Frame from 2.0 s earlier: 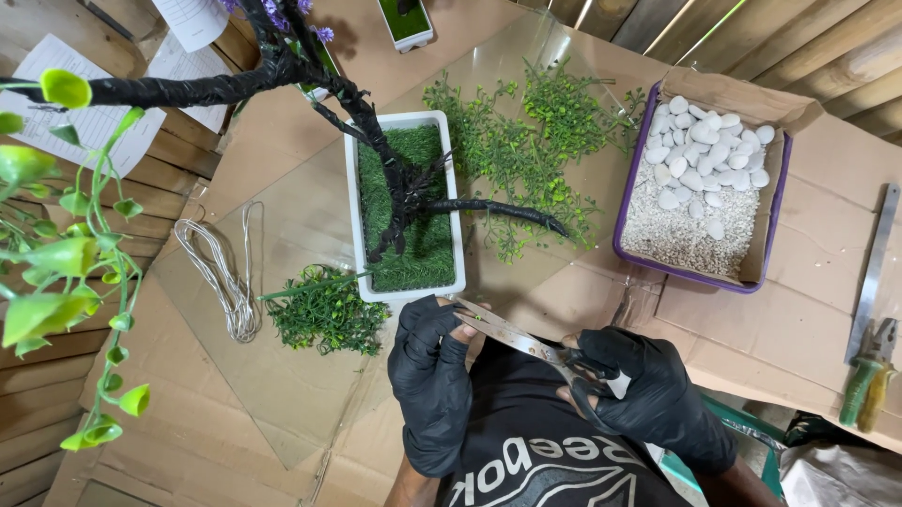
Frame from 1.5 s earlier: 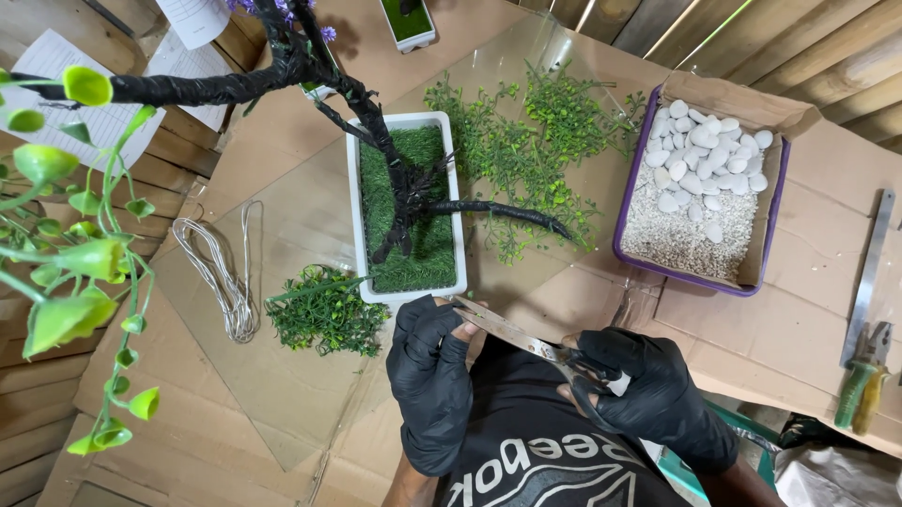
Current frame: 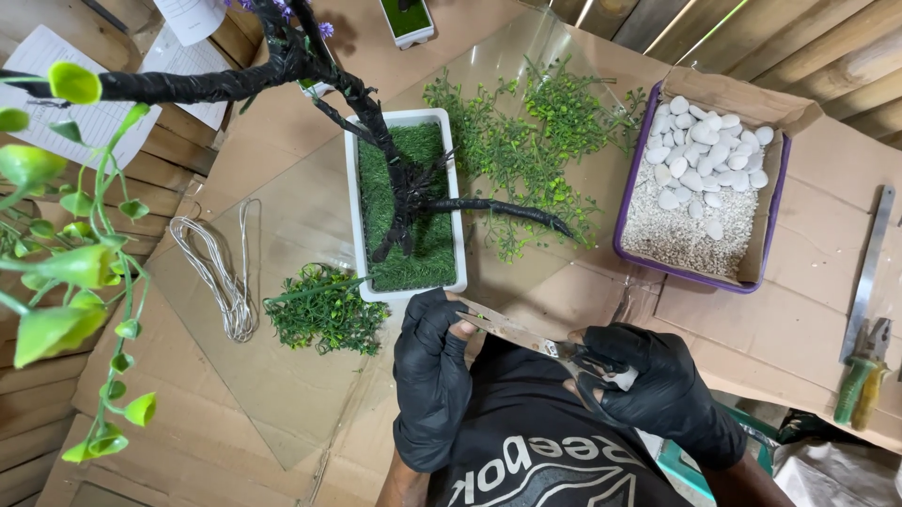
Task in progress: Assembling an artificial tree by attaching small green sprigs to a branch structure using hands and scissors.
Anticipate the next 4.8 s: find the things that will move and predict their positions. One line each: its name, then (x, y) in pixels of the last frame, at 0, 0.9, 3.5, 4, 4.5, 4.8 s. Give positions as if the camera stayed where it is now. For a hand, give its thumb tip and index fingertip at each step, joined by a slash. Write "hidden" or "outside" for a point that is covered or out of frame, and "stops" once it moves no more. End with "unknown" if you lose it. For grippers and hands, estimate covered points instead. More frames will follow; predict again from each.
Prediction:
black-handled scissors: (558, 351) (571, 338) (525, 284) stops
right hand: (568, 382)/(579, 338) (568, 364)/(586, 330) unknown

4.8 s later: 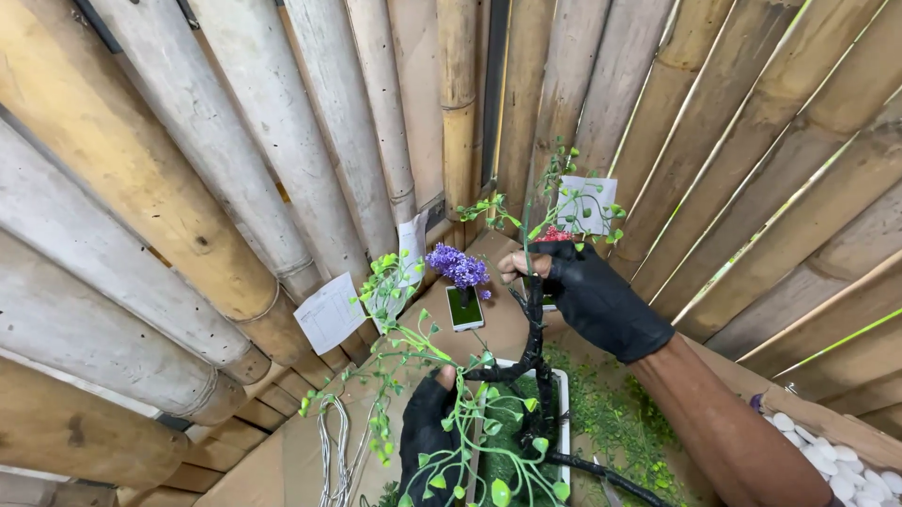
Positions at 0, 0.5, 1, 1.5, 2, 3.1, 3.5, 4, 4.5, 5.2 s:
left hand: (468, 385)/(478, 385) (465, 269)/(477, 271) (464, 266)/(475, 266) (463, 263)/(475, 264) (467, 258)/(473, 264) (471, 259)/(475, 269) (472, 261)/(474, 267) (481, 265)/(484, 271) (475, 273)/(480, 271) (458, 348)/(463, 342)
right hand: (513, 256)/(502, 262) (471, 256)/(469, 270) (480, 254)/(470, 269) (479, 266)/(469, 280) (479, 265)/(469, 277) (482, 265)/(471, 274) (488, 265)/(477, 274) (501, 260)/(490, 268) (510, 256)/(497, 264) (567, 291)/(554, 301)

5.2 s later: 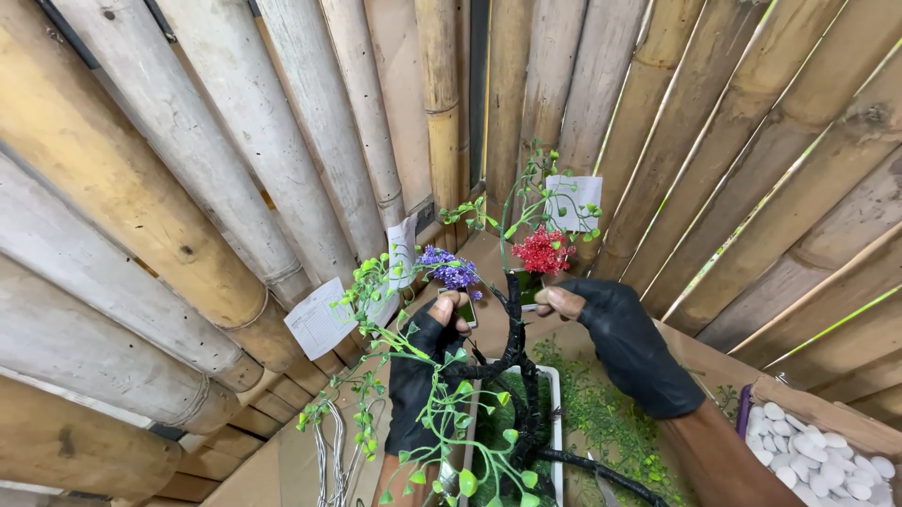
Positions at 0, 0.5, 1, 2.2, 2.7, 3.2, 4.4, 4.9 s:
right hand: (548, 287)/(536, 297) (643, 465)/(627, 456) (647, 490)/(633, 478) unknown

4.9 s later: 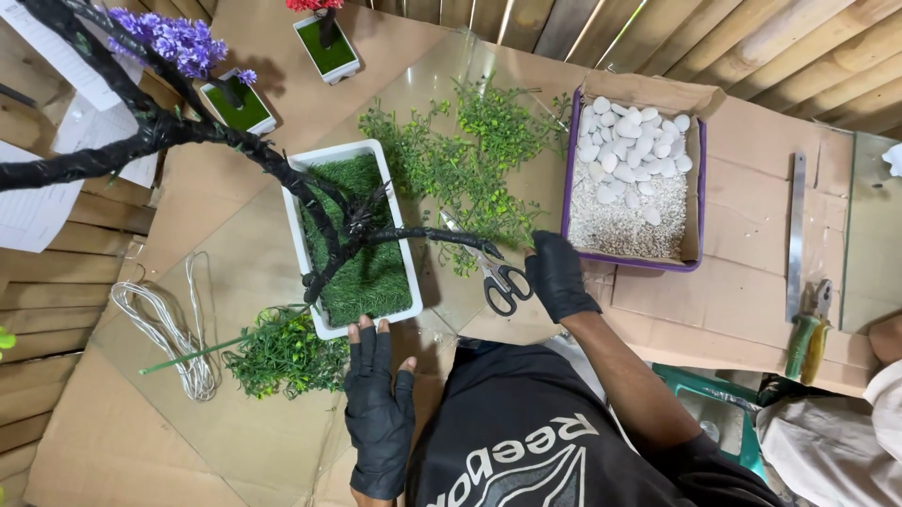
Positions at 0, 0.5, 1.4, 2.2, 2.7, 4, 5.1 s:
green leafy sprig: hidden hidden (559, 178) (496, 258) (479, 277) (494, 272) (502, 267)
left hand: (409, 361)/(380, 323) (404, 362)/(378, 324) (413, 367)/(400, 338) (447, 325)/(448, 313) (449, 331)/(448, 317) (444, 333)/(444, 322) (440, 317)/(452, 320)
right hand: (528, 250)/(531, 240) (530, 245)/(533, 231) (537, 243)/(566, 267) (474, 312)/(468, 310) (462, 310)/(482, 339) (464, 319)/(461, 320) (469, 304)/(466, 287)

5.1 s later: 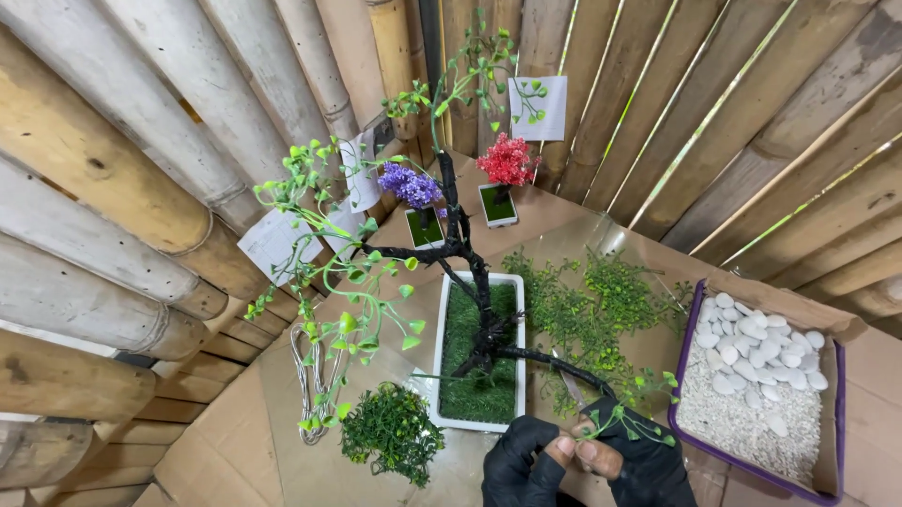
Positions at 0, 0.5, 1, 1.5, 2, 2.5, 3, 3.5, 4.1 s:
black-handled scissors: (576, 396) (576, 396) (576, 396) (576, 396) (576, 396) (583, 414) (582, 407) (589, 415) (594, 414)
green leafy sprig: (624, 413) (600, 412) (611, 438) (603, 423) (579, 442) (560, 480) (557, 457) (565, 477) (558, 471)
left hand: (566, 435)/(573, 442) (545, 457)/(535, 448) (544, 456)/(537, 446) (552, 457)/(547, 435) (527, 450)/(540, 446) (532, 460)/(523, 439) (536, 454)/(536, 437) (532, 438)/(543, 436) (535, 439)/(540, 430)
right hand: (583, 438)/(581, 422) (622, 438)/(623, 409) (591, 467)/(601, 425) (587, 440)/(579, 460) (557, 492)/(559, 471) (591, 460)/(589, 432) (581, 452)/(585, 442) (597, 445)/(596, 434) (603, 441)/(614, 418)

